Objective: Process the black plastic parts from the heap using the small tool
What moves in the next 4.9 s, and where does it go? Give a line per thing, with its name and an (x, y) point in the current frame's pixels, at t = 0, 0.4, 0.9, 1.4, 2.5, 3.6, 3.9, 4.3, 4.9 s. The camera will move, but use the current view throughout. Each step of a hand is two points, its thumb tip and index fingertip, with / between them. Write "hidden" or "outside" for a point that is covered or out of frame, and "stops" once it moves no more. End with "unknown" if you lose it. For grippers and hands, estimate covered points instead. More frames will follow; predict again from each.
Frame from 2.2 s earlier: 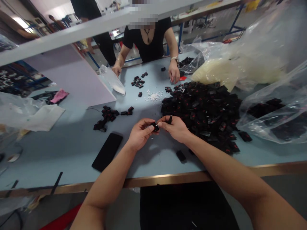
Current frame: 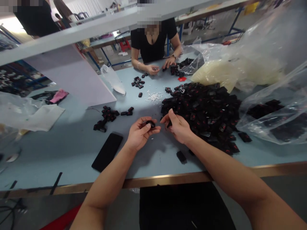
right hand: (171, 110)/(162, 123) (163, 121)/(162, 121) (161, 124)/(161, 124) (161, 125)/(160, 125) (160, 125)/(158, 124) (159, 126)/(160, 127) (159, 127)/(158, 127) (163, 118)/(160, 125) (156, 125)/(160, 126)

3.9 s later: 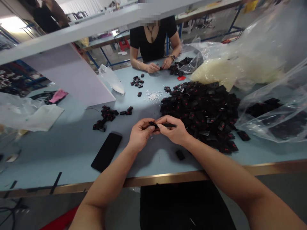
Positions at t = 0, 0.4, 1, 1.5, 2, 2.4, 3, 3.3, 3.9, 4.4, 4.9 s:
small black tweezer-like tool: (167, 125) (168, 121) (167, 122) (174, 116) (173, 117) (172, 119) (169, 121) (165, 125) (155, 137) (159, 130) (173, 117)
small black plastic part: (129, 112) (129, 112) (129, 112) (129, 112) (129, 112) (129, 112) (133, 116) (135, 117) (139, 120) (141, 120) (151, 124)
left hand: (155, 127)/(153, 122) (153, 124)/(150, 118) (150, 120)/(152, 118) (150, 119)/(151, 121) (149, 120)/(149, 121) (151, 123)/(152, 125) (131, 119)/(130, 114) (131, 119)/(133, 114) (141, 122)/(139, 115) (145, 121)/(142, 116) (153, 125)/(151, 119)
right hand: (157, 126)/(157, 126) (161, 117)/(159, 124) (155, 124)/(159, 125) (162, 116)/(160, 117) (160, 117)/(159, 120) (159, 119)/(159, 121) (157, 121)/(158, 123) (156, 125)/(156, 127) (156, 137)/(152, 138) (158, 131)/(154, 131) (159, 120)/(160, 120)

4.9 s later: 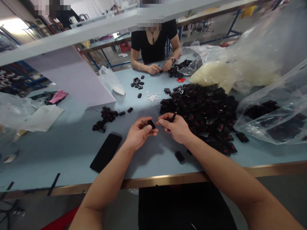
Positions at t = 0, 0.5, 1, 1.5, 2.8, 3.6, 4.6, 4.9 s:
small black tweezer-like tool: (173, 118) (170, 121) (169, 121) (170, 121) (159, 126) (144, 121) (131, 115) (130, 115)
small black plastic part: (151, 124) (153, 126) (152, 127) (152, 127) (151, 129) (129, 121) (119, 119) (120, 119)
bunch of tiny white pins: (153, 97) (153, 97) (153, 97) (153, 97) (153, 97) (151, 101) (150, 126) (150, 136)
left hand: (153, 126)/(150, 119) (155, 129)/(153, 122) (155, 129)/(153, 122) (155, 129)/(153, 122) (155, 130)/(155, 124) (140, 120)/(141, 116) (126, 115)/(125, 111) (124, 115)/(123, 111)
right hand: (159, 120)/(160, 120) (156, 124)/(157, 125) (156, 125)/(158, 125) (156, 125)/(158, 126) (157, 130)/(156, 130) (141, 101)/(146, 92) (140, 116)/(141, 116) (148, 143)/(147, 142)

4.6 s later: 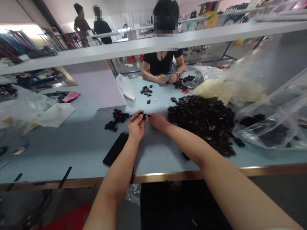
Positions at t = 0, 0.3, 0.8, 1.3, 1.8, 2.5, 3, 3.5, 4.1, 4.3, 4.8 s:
small black tweezer-like tool: (147, 115) (145, 115) (156, 120) (160, 121) (164, 123) (172, 127) (170, 128) (172, 128) (173, 127) (173, 126) (170, 139)
small black plastic part: (143, 115) (141, 115) (152, 119) (155, 121) (160, 124) (156, 122) (156, 122) (158, 123) (158, 123) (156, 121) (154, 121)
bunch of tiny white pins: (160, 128) (159, 136) (163, 147) (165, 146) stops
left hand: (143, 114)/(142, 112) (141, 114)/(140, 111) (152, 119)/(153, 114) (155, 121)/(156, 116) (160, 124)/(161, 119) (157, 122)/(155, 118) (157, 122)/(155, 119) (160, 122)/(158, 118) (159, 123)/(157, 119) (157, 122)/(154, 118) (156, 121)/(154, 117)
right hand: (150, 118)/(150, 118) (158, 142)/(156, 141) (161, 146)/(163, 144) (170, 136)/(165, 136) (163, 124)/(164, 129) (171, 128)/(169, 127) (171, 130)/(169, 129) (171, 129)/(169, 128) (172, 129)/(169, 125) (174, 130)/(170, 125) (170, 141)/(170, 141)

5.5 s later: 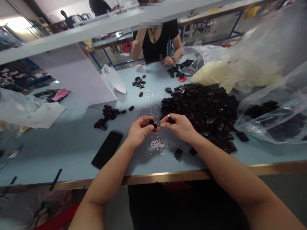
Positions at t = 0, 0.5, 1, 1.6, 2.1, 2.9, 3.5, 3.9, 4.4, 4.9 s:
left hand: (154, 126)/(153, 119) (159, 131)/(157, 124) (160, 133)/(158, 125) (155, 126)/(154, 118) (152, 123)/(151, 117) (152, 123)/(152, 117) (151, 123)/(151, 117) (152, 122)/(150, 116) (154, 125)/(153, 120) (155, 126)/(154, 121)
right hand: (161, 125)/(161, 124) (158, 127)/(161, 128) (158, 129)/(161, 130) (160, 121)/(164, 127) (162, 117)/(164, 126) (162, 117)/(162, 123) (166, 113)/(163, 121) (175, 110)/(163, 118) (164, 120)/(162, 121) (163, 122)/(162, 124)

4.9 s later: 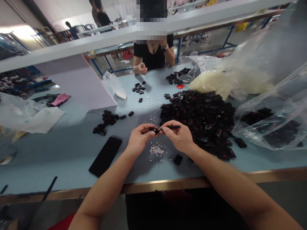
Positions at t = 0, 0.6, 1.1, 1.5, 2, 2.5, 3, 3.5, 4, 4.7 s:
small black tweezer-like tool: (171, 128) (172, 128) (172, 128) (172, 129) (163, 133) (172, 122) (174, 122) (168, 129) (166, 133) (164, 134)
left hand: (155, 132)/(154, 127) (155, 132)/(154, 128) (156, 134)/(155, 129) (155, 132)/(153, 128) (155, 131)/(154, 129) (151, 124)/(151, 126) (148, 129)/(150, 129) (152, 135)/(153, 136) (153, 130)/(153, 135) (127, 123)/(126, 120)
right hand: (163, 128)/(162, 130) (164, 127)/(162, 129) (164, 128)/(162, 130) (166, 127)/(162, 131) (154, 137)/(158, 137) (163, 122)/(164, 123) (165, 121)/(164, 123) (160, 129)/(159, 131) (158, 134)/(158, 135) (158, 135)/(157, 136)

